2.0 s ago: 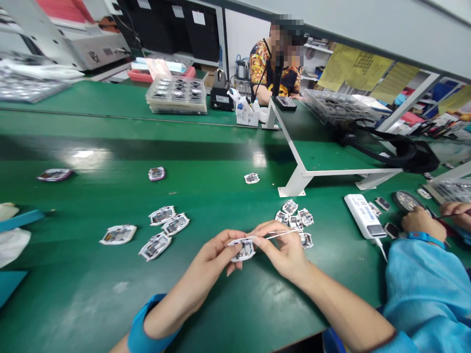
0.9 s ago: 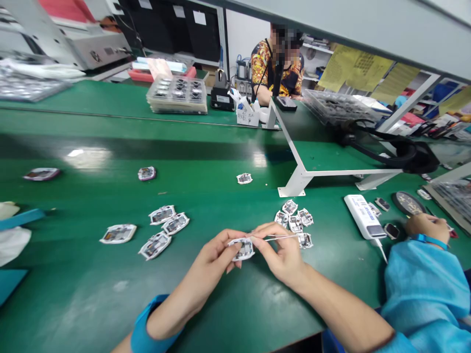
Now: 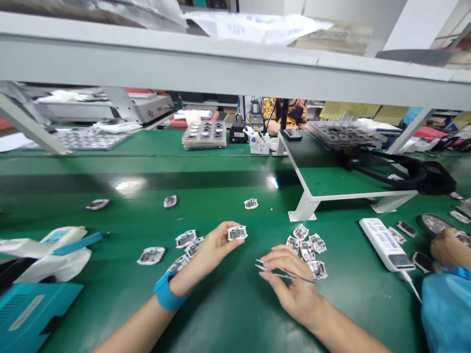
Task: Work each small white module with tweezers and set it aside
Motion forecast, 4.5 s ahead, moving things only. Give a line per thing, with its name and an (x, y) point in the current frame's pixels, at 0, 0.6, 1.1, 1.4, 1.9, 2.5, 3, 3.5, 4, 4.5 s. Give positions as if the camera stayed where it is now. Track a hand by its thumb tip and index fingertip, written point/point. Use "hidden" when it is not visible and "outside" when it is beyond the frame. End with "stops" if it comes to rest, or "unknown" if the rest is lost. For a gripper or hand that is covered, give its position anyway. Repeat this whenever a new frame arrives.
metal tweezers: (286, 274) (283, 286) (280, 295) (281, 301) (278, 298) (282, 268) (286, 254) (282, 263) (280, 272) (280, 256)
small white module: (237, 233) (195, 201) stops
small purple-tinted module: (171, 201) (174, 196) (201, 207) (196, 206) (277, 242) stops
small white module: (251, 204) (251, 204) (251, 204) (251, 204) (251, 204) (247, 219) (254, 263) (248, 266) stops
left hand: (243, 238)/(241, 229) (181, 188)/(178, 200) (215, 205)/(198, 199) (205, 202)/(195, 198) (273, 226)/(268, 211) (257, 223)/(246, 214) (255, 264)/(257, 249) (255, 268)/(257, 255) (258, 275)/(260, 259) (252, 264)/(259, 259)
right hand: (266, 271)/(264, 272) (260, 284)/(260, 280) (260, 294)/(261, 290) (260, 299)/(261, 297) (260, 297)/(261, 293) (266, 273)/(267, 267) (263, 259)/(263, 256) (260, 269)/(260, 264) (255, 275)/(252, 275) (264, 259)/(263, 261)

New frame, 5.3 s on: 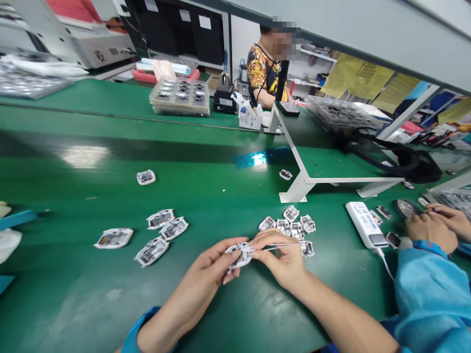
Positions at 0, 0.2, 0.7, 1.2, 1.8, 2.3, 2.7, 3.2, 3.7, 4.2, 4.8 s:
metal tweezers: (274, 246) (276, 238) (276, 234) (276, 235) (276, 240) (278, 239) (273, 236) stops
left hand: (245, 248)/(249, 243) (247, 251)/(249, 241) (246, 256)/(250, 244) (241, 251)/(248, 243) (247, 248)/(247, 242) (241, 245)/(247, 242) (246, 248)/(251, 247) (247, 254)/(253, 247) stops
right hand: (251, 252)/(250, 252) (256, 243)/(255, 241) (255, 241)/(258, 239) (255, 240)/(259, 240) (254, 242)/(253, 245) (254, 244)/(256, 244) (250, 246)/(252, 249) (252, 241)/(254, 244) (253, 242)/(256, 243) (253, 243)/(255, 243) (251, 247)/(254, 246)

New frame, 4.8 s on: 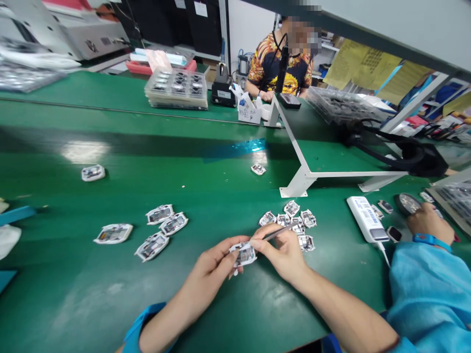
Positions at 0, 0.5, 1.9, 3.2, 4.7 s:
metal tweezers: (274, 233) (275, 232) (274, 237) (275, 240) (275, 258)
small white module: (244, 254) (241, 250) (240, 256) (238, 254) (242, 171)
small white module: (258, 169) (258, 169) (258, 169) (258, 169) (225, 164)
left hand: (247, 252)/(252, 246) (239, 239)/(246, 239) (245, 241)/(249, 248) (246, 246)/(248, 243) (253, 165)/(251, 156)
right hand: (251, 242)/(254, 241) (254, 237)/(255, 233) (254, 241)/(253, 242) (254, 241)/(253, 243) (252, 257)/(254, 255)

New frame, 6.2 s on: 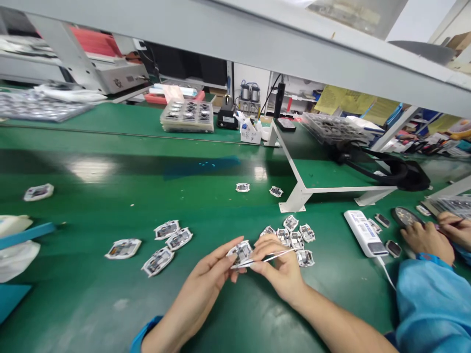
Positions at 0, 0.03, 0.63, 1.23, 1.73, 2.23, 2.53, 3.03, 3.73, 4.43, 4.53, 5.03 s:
metal tweezers: (271, 257) (267, 258) (274, 257) (275, 264) (276, 252) (275, 242) stops
left hand: (240, 255)/(245, 240) (241, 255)/(245, 240) (248, 267)/(247, 244) (249, 273)/(251, 248) (241, 256)/(247, 249) (247, 256)/(247, 249) (251, 263)/(250, 250) stops
right hand: (253, 261)/(253, 262) (253, 263)/(253, 263) (250, 259)/(251, 262) (249, 266)/(248, 267) (256, 256)/(256, 255) (258, 246)/(260, 247) stops

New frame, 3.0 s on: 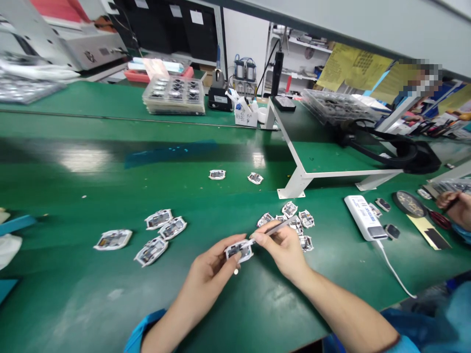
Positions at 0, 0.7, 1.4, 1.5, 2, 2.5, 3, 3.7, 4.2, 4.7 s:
left hand: (243, 254)/(246, 238) (243, 254)/(246, 239) (244, 252)/(247, 238) (244, 251)/(246, 237) (246, 252)/(247, 238) (243, 252)/(245, 236) (243, 252)/(244, 236) (243, 251)/(245, 236) (241, 243)/(244, 238) (241, 245)/(248, 242)
right hand: (254, 235)/(256, 236) (253, 238)/(254, 240) (253, 236)/(255, 238) (253, 236)/(255, 237) (255, 236)/(256, 237) (256, 234)/(256, 235) (255, 234)/(256, 236) (255, 236)/(256, 237) (253, 240)/(253, 240) (248, 242)/(250, 245)

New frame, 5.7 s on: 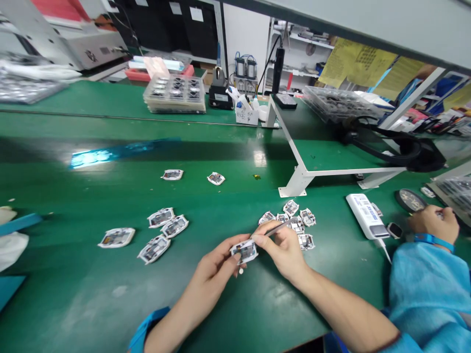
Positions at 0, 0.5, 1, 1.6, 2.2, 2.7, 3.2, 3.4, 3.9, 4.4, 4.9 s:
metal tweezers: (272, 230) (272, 232) (272, 241) (272, 237) (272, 233) (275, 232) (273, 234) (273, 236) (277, 258) (276, 247) (272, 237)
small white module: (244, 251) (243, 253) (243, 253) (243, 251) (244, 253) (242, 250) (242, 254) (240, 256) (236, 258) stops
left hand: (245, 253)/(250, 239) (245, 255)/(252, 243) (239, 248)/(249, 244) (243, 252)/(252, 242) (242, 251)/(250, 243) (238, 240)/(245, 239) (241, 240)/(246, 246) (241, 240)/(245, 248) (240, 241)/(242, 249) (240, 243)/(243, 251) (243, 241)/(246, 249)
right hand: (254, 236)/(256, 238) (252, 238)/(255, 241) (249, 244)/(248, 249) (250, 242)/(251, 245) (251, 240)/(254, 241) (255, 235)/(257, 233) (253, 238)/(254, 237) (252, 240)/(253, 241) (250, 259)/(247, 262) (250, 251)/(251, 253) (255, 241)/(257, 241)

